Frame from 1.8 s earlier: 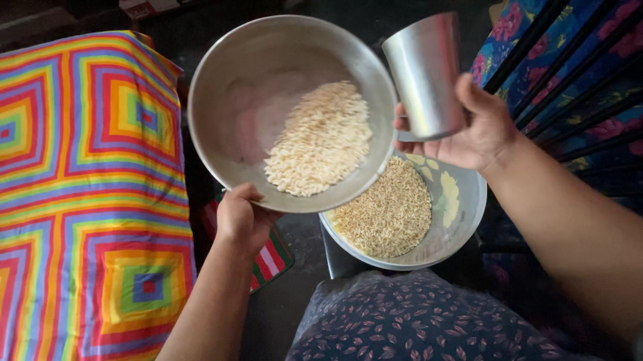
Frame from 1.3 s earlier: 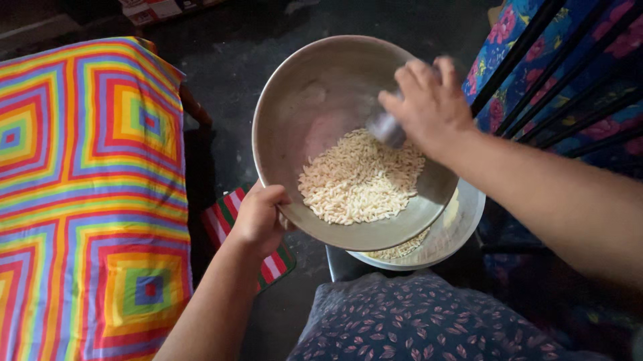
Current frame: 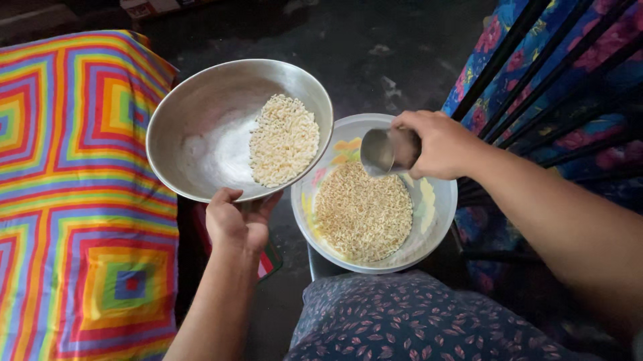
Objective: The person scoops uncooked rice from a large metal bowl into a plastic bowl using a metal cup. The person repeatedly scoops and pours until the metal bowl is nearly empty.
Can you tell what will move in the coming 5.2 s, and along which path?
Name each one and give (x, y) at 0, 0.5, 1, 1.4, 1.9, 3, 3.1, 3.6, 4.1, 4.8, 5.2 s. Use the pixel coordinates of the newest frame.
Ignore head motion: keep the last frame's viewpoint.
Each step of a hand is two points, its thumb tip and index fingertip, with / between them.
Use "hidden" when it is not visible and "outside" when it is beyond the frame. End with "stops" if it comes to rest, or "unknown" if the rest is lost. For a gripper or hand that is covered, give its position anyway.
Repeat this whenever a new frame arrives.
large steel bowl: (239, 130) (236, 134) (246, 128) (256, 120) (289, 104) (394, 112) (395, 112) (393, 114) (276, 87) (297, 87) (341, 89)
steel cup: (392, 150) (381, 162) (386, 160) (405, 146) (463, 153) (475, 113) (456, 134) (379, 152) (442, 172) (456, 163) (413, 68)
left hand: (237, 190)/(244, 172) (240, 194)/(246, 178) (243, 188)/(253, 173) (248, 181)/(257, 166) (276, 166)/(282, 155) (330, 168)/(336, 144) (333, 163)/(341, 142) (333, 163)/(334, 145) (258, 151)/(265, 144) (271, 152)/(282, 147) (288, 153)/(293, 131)
right hand: (413, 174)/(394, 126) (401, 182)/(373, 141) (395, 186)/(385, 131) (411, 178)/(411, 125) (468, 184)/(478, 138) (474, 102)/(468, 95) (457, 128)/(449, 119) (398, 190)/(380, 133) (450, 193)/(445, 137) (451, 162)/(455, 131) (418, 76)/(400, 59)

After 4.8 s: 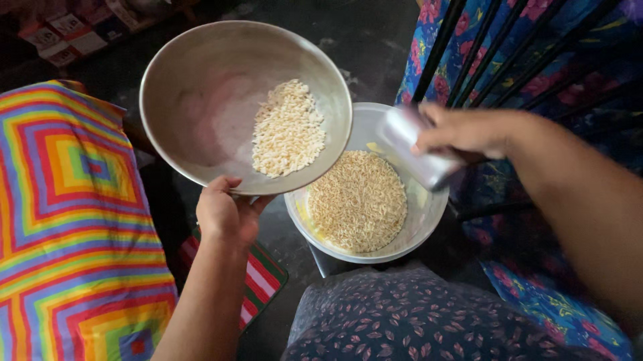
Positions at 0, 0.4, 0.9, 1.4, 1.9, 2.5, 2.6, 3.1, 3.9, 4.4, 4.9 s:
large steel bowl: (246, 107) (289, 100) (298, 103) (248, 109) (213, 121) (205, 120) (210, 119) (252, 93) (282, 124) (308, 114) (294, 123)
steel cup: (420, 147) (356, 64) (312, 146) (342, 83) (406, 160) (363, 149) (365, 125) (399, 88) (435, 40) (359, 122) (334, 118)
left hand: (235, 178)/(246, 169) (251, 177)/(252, 152) (257, 157)/(254, 140) (216, 167)/(234, 161) (196, 176)/(214, 167) (199, 186)/(212, 173) (208, 192)/(216, 177) (223, 188)/(202, 157) (259, 212)/(268, 198) (280, 209)/(246, 159) (269, 208)/(241, 172)
right hand: (413, 148)/(413, 115) (362, 70)/(340, 57) (335, 160)/(300, 130) (360, 130)/(338, 69) (410, 163)/(388, 159) (383, 162)/(360, 132) (380, 146)/(362, 102) (394, 124)/(408, 66) (398, 78)/(435, 14) (375, 137)/(361, 104) (345, 158)/(329, 97)

